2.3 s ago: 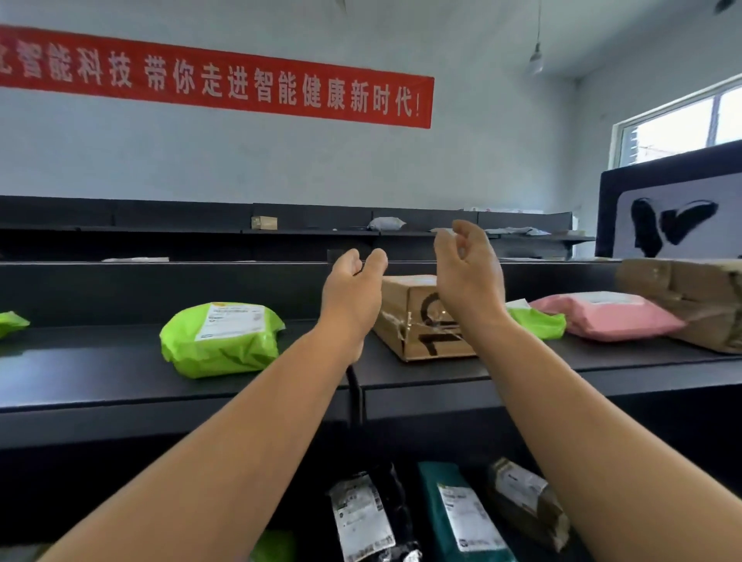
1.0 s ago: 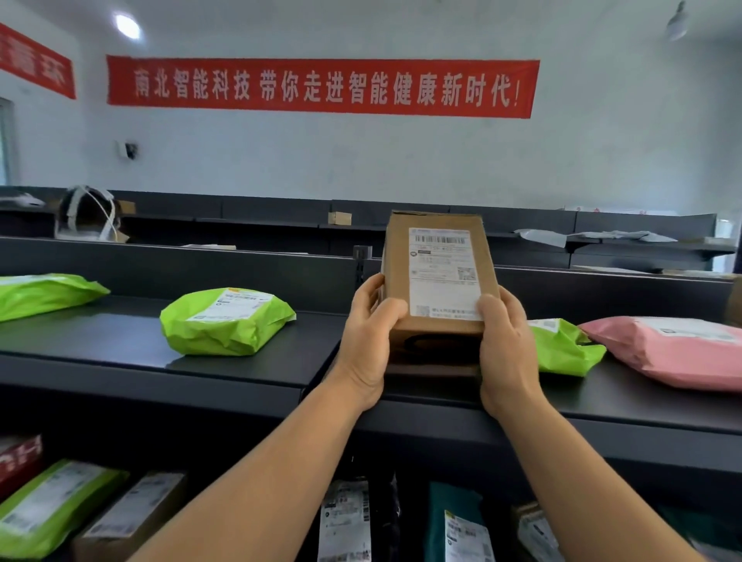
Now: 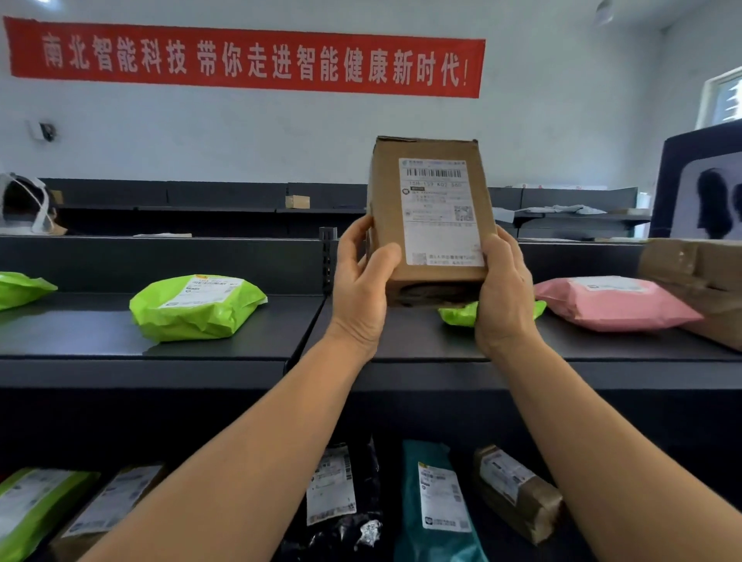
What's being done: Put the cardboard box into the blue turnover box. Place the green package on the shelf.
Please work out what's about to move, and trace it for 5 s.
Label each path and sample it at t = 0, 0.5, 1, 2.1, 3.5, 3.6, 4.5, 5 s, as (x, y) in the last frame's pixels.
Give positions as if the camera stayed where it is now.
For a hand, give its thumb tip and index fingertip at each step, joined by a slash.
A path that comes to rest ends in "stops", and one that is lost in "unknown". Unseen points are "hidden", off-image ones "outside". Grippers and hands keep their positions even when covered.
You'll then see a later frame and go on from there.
small cardboard box marked 10: (430, 220) (710, 291) hidden hidden outside outside hidden hidden
left hand: (400, 251)/(384, 219) (620, 313)/(587, 267) outside unknown
right hand: (487, 241)/(472, 223) outside/(729, 288) unknown

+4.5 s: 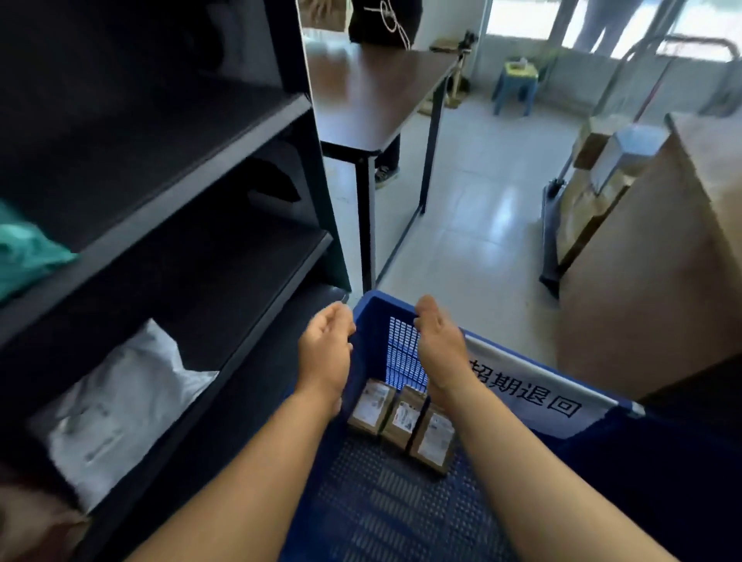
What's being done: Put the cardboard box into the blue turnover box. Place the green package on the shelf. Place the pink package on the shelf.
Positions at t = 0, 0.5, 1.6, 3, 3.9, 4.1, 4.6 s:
left hand: (342, 305)/(343, 299) outside unknown
right hand: (420, 295)/(409, 302) outside unknown

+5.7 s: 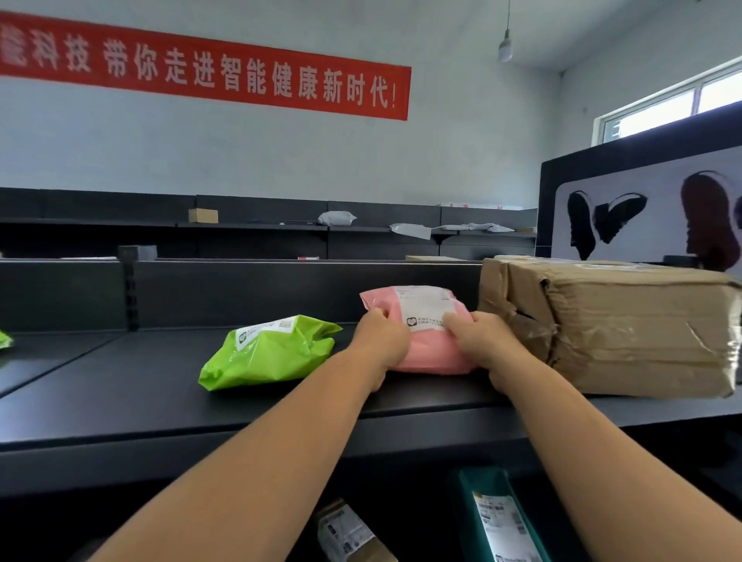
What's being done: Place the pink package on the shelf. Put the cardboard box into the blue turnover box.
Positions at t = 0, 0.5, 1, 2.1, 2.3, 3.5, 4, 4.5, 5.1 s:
pink package: (422, 329) (423, 303) (425, 298) (405, 333) stops
large creased cardboard box: (609, 326) (609, 326) (609, 326) (609, 326) (609, 326) (618, 324) (625, 268) (624, 266) outside
left hand: (400, 321)/(403, 316) (402, 321)/(397, 282) (402, 312)/(400, 279) (485, 242)/(460, 246) (523, 236)/(491, 236) (572, 277)/(559, 269) (546, 302)/(555, 241) (534, 313)/(534, 243) outside/(723, 263)
right hand: (447, 313)/(451, 322) (449, 304)/(455, 289) (454, 304)/(456, 285) (542, 193)/(550, 184) (604, 165)/(618, 152) (697, 269)/(711, 278) (725, 291)/outside (738, 304)/outside outside

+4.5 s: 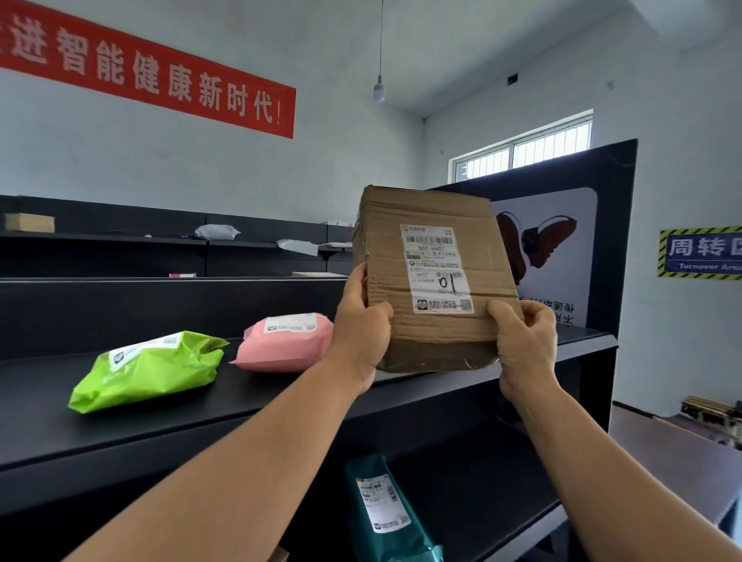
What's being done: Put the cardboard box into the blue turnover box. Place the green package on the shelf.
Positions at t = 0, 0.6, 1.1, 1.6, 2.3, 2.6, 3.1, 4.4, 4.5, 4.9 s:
large creased cardboard box: (432, 279) (546, 307) outside outside outside outside hidden outside outside outside
left hand: (384, 314)/(384, 264) (494, 324)/(478, 277) outside/(731, 394) outside outside outside outside outside outside outside
right hand: (494, 301)/(512, 300) (640, 331)/(644, 323) outside outside unknown

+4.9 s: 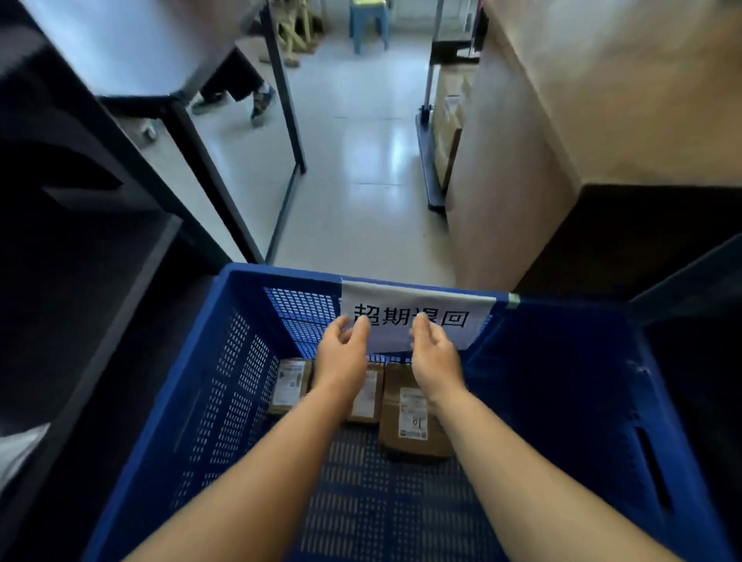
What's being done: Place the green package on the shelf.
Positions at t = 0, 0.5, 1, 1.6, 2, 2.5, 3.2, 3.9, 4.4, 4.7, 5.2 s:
left hand: (362, 315)/(345, 311) outside unknown
right hand: (416, 312)/(411, 318) (113, 154)/(127, 213) unknown

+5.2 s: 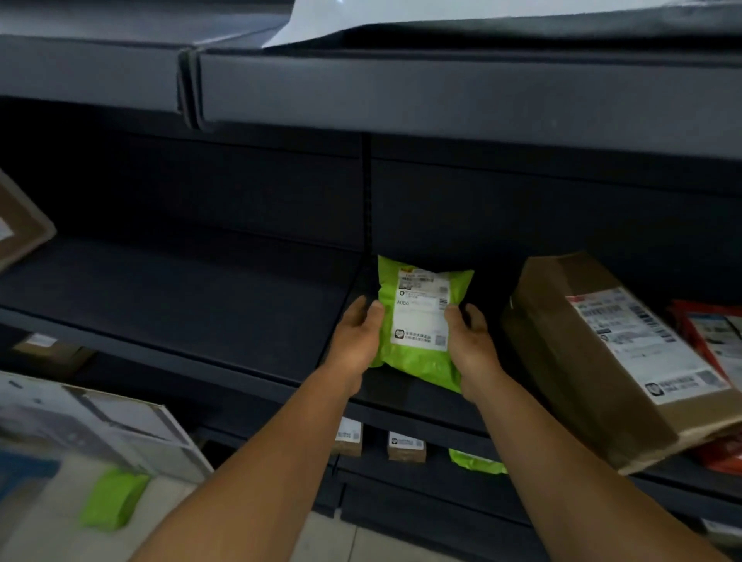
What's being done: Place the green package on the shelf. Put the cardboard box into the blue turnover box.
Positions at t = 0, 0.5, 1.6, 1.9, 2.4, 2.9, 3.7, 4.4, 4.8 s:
small green package: (420, 321) (419, 300) (400, 309) stops
long narrow cardboard box: (614, 359) (614, 359) (614, 359) (614, 359) (614, 359) (609, 365) (603, 361) (616, 358) (674, 424)
left hand: (378, 300)/(365, 295) (382, 294)/(381, 282) (368, 288)/(345, 276) (408, 281)/(383, 266) (531, 290)/(493, 267) (604, 323)/(571, 303) (603, 343)/(591, 318) (618, 362)/(594, 321) (680, 430)/(652, 375)
right hand: (451, 302)/(467, 301) (445, 288)/(456, 279) (425, 280)/(428, 286) (463, 263)/(479, 263) (615, 248)/(627, 244) (686, 316)/(691, 311) (670, 331)/(628, 327) (690, 350)/(648, 320) outside/(737, 384)

